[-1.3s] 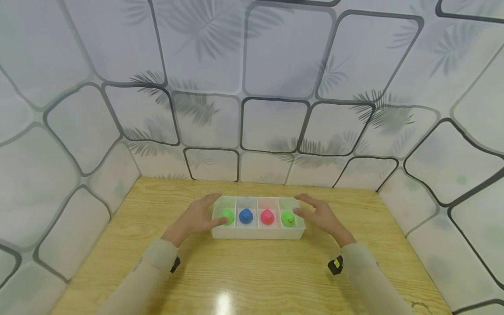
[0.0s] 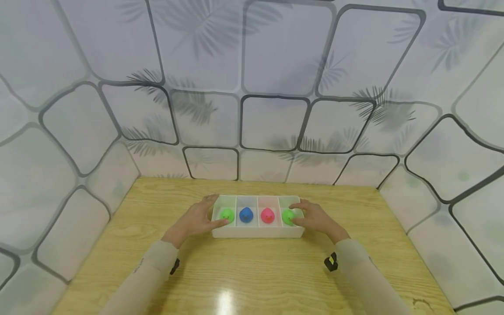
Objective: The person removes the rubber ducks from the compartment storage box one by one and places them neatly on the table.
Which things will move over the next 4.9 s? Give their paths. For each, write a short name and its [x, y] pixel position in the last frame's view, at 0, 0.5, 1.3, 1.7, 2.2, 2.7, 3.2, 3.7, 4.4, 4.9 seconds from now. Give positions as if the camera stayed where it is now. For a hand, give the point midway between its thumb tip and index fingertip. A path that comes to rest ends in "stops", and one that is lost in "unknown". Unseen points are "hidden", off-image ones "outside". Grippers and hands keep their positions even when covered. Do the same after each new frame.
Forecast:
green rubber duck: [288, 217] [289, 217] [290, 215] [293, 208] [299, 200] [307, 199] [312, 202] [316, 203] stops
right hand: [291, 214] [290, 216] [291, 214] [293, 206] [300, 197] [307, 195] [311, 198] [313, 202] [316, 204] [318, 205]

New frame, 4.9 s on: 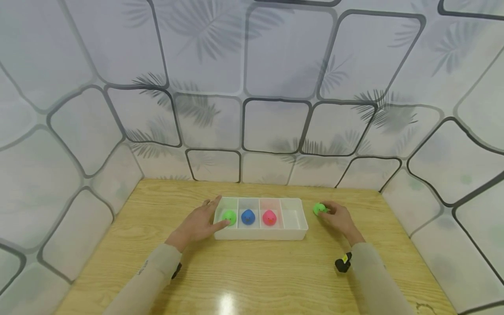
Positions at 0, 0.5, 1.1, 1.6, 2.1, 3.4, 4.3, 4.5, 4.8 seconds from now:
right hand: [320, 207] [319, 209] [318, 202] [304, 196] [289, 200] [270, 213] [267, 217] stops

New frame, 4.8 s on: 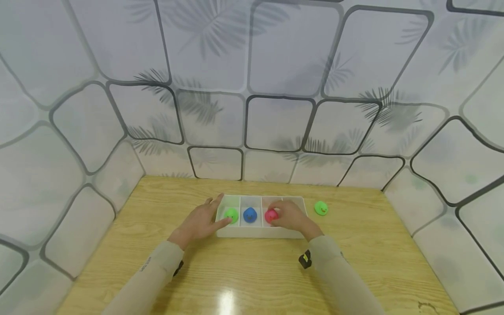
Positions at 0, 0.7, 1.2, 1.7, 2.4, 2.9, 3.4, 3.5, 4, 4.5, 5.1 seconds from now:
pink rubber duck: [271, 216] [270, 216] [273, 210] [278, 203] [290, 199] [302, 197] [317, 198] [320, 198] [331, 199] [336, 200] [337, 204]
right hand: [270, 218] [269, 218] [271, 213] [277, 205] [288, 199] [300, 197] [315, 196] [318, 196] [329, 196] [335, 198] [337, 202]

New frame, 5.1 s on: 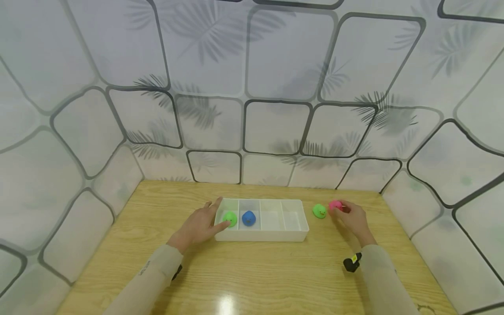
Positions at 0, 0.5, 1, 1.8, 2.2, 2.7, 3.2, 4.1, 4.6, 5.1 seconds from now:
right hand: [335, 205] [333, 207] [331, 209] [333, 207] [324, 197] [308, 195] [294, 197] [267, 205] [257, 209] [251, 215]

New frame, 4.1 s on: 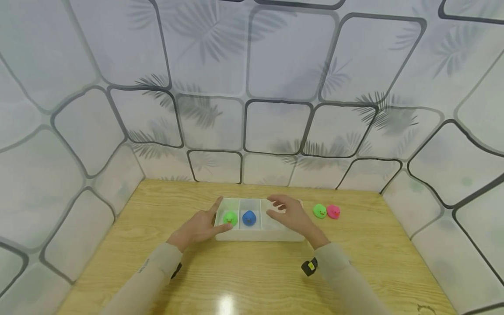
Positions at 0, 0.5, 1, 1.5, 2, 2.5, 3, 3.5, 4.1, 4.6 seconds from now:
blue rubber duck: [249, 218] [249, 218] [249, 218] [249, 218] [249, 217] [249, 217] [249, 217] [249, 217] [250, 215] [255, 208]
right hand: [267, 205] [258, 209] [251, 215] [249, 217] [247, 218] [247, 217] [246, 219] [247, 219] [247, 215] [251, 209]

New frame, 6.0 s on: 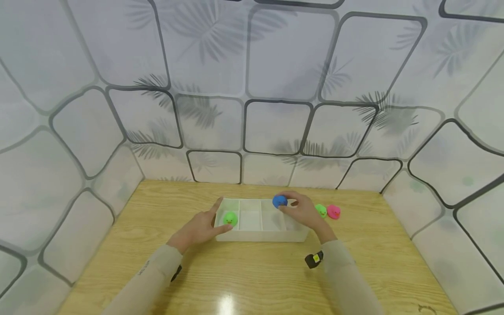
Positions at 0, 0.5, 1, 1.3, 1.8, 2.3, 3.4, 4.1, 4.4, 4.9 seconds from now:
blue rubber duck: [280, 201] [292, 200] [308, 200] [319, 201] [334, 203] [344, 205] [349, 212] stops
right hand: [277, 201] [291, 200] [307, 198] [317, 199] [333, 202] [343, 203] [350, 211] stops

